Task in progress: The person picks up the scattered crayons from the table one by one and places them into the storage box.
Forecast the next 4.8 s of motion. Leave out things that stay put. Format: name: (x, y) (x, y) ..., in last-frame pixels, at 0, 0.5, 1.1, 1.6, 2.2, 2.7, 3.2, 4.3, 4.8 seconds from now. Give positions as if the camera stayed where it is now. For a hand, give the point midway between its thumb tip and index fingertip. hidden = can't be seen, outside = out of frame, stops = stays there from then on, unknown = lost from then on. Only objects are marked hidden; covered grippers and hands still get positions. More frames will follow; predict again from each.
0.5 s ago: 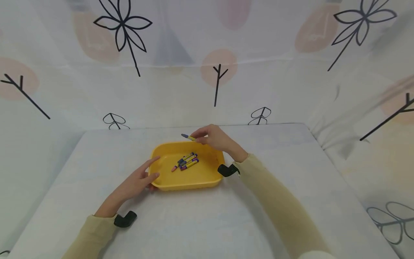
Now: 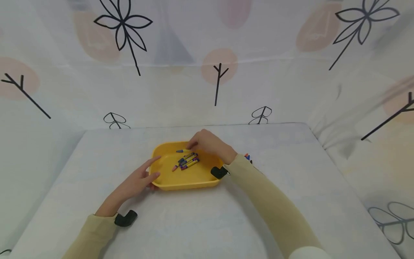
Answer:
dark indigo crayon with yellow wrapper: (249, 170) (249, 170) (249, 170) (249, 170) (251, 167) (254, 163) (246, 151) (186, 138) (185, 149)
right hand: (194, 150) (195, 153) (214, 135) (255, 157) (259, 170) (265, 168) (254, 154) (195, 139) (193, 149)

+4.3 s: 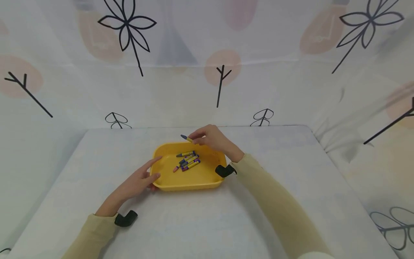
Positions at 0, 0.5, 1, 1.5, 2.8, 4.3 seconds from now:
dark indigo crayon with yellow wrapper: (188, 139) (187, 150) (186, 156) stops
blue crayon with yellow wrapper: hidden hidden hidden hidden (249, 166) (220, 136)
right hand: (197, 141) (195, 150) (195, 155) (198, 147) (256, 166) (225, 138)

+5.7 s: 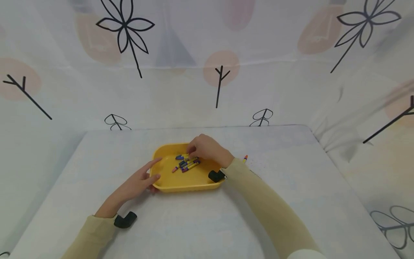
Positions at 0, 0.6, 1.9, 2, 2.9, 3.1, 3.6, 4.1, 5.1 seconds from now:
red-orange crayon with yellow wrapper: (246, 158) (246, 158) (244, 168) (244, 168) (237, 149) (228, 146) (193, 140) (185, 146) (187, 155)
right hand: (193, 156) (195, 151) (248, 169) (250, 169) (246, 153) (236, 149) (202, 141) (192, 147) (194, 156)

